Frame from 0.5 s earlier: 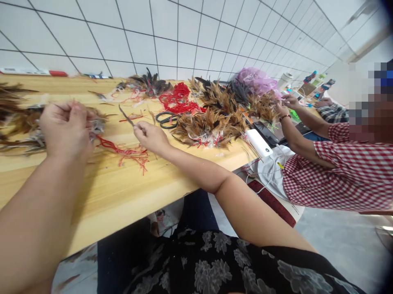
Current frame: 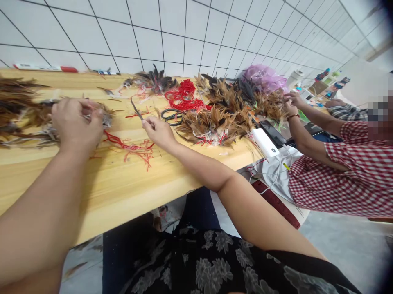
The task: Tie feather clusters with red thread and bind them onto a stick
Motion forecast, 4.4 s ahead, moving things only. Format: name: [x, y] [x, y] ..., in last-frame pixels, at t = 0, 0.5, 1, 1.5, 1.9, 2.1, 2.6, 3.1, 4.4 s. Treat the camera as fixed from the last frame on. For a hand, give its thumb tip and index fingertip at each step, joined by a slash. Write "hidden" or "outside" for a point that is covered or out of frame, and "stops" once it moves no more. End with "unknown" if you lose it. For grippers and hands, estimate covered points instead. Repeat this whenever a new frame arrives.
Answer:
thin dark feather: [136, 109] [128, 116] [128, 114] [127, 109] [109, 103] [116, 106] hidden hidden [141, 121]
left hand: [99, 116]/[94, 112] [111, 125]/[105, 124] [118, 120]/[113, 122] [135, 124]/[136, 125] [122, 120]/[126, 120] [125, 123]/[128, 122] unknown
right hand: [138, 121]/[143, 129] [131, 125]/[138, 134] [133, 125]/[138, 133] [133, 125]/[134, 129] [131, 124]/[135, 130] [133, 125]/[134, 125] [136, 126]/[136, 124] [135, 129]/[134, 127] [145, 126]/[142, 127]

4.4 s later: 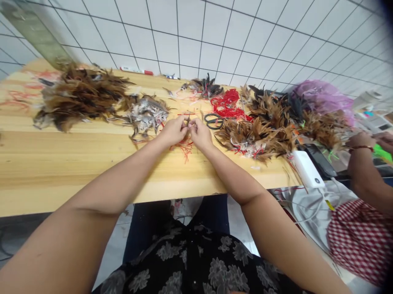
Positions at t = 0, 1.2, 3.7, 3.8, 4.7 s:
long thin stick: hidden hidden [254, 56] [248, 55] [170, 95]
left hand: [184, 129]/[190, 123] [189, 125]/[191, 127] [252, 75]/[254, 82] [248, 72]/[253, 81] [182, 113]/[178, 120]

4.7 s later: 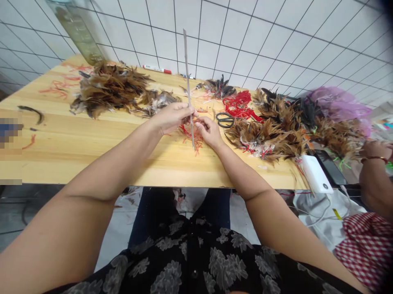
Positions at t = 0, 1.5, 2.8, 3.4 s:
long thin stick: [189, 91] [178, 92] [201, 135] [207, 129]
red thread bundle: [239, 105] [239, 105] [239, 106] [249, 100]
left hand: [198, 109]/[193, 115] [187, 116]/[183, 113] [223, 102]/[225, 102] [237, 84]/[235, 78]
right hand: [195, 122]/[194, 122] [209, 119]/[212, 125] [208, 126]/[202, 120] [219, 120]/[215, 114]

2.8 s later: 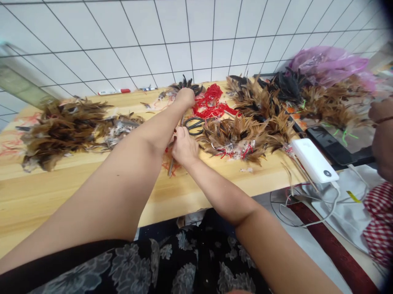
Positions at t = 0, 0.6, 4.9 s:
long thin stick: [174, 149] [178, 141] [178, 141]
red thread bundle: [210, 103] [209, 98] [166, 90]
left hand: [193, 103]/[196, 102] [194, 83]/[187, 77] unknown
right hand: [176, 138]/[171, 133] [187, 128]/[183, 121] outside/[191, 23]

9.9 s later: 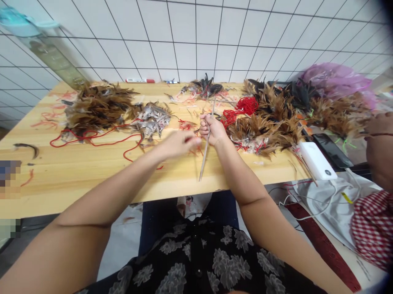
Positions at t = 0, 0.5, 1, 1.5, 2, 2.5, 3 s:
long thin stick: [207, 143] [204, 148] [205, 145] [207, 147] [204, 149] stops
long red thread strand: [114, 141] [108, 142] [108, 142] [110, 141] [106, 140] stops
black feather cluster: hidden [206, 82] [200, 86] [191, 91] [185, 89] [189, 88] [186, 90]
left hand: [197, 139]/[190, 144] [206, 94]/[204, 95] unknown
right hand: [203, 114]/[202, 118] [193, 123]/[196, 126] [197, 118]/[199, 122] [190, 120]/[193, 121] [183, 127]/[190, 129] [185, 125]/[190, 130] [185, 121]/[192, 124]

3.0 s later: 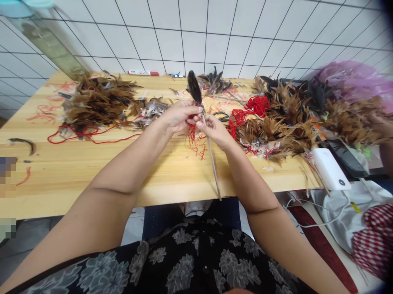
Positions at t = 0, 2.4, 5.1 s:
long thin stick: [211, 154] [216, 166] [216, 166]
long red thread strand: [104, 141] [191, 133] [191, 127]
black feather cluster: [195, 87] [199, 102] [205, 115]
left hand: [204, 112]/[198, 111] [200, 122]/[198, 122] [197, 112]/[191, 120]
right hand: [192, 121]/[199, 125] [196, 123]/[200, 124] [200, 124]/[199, 124]

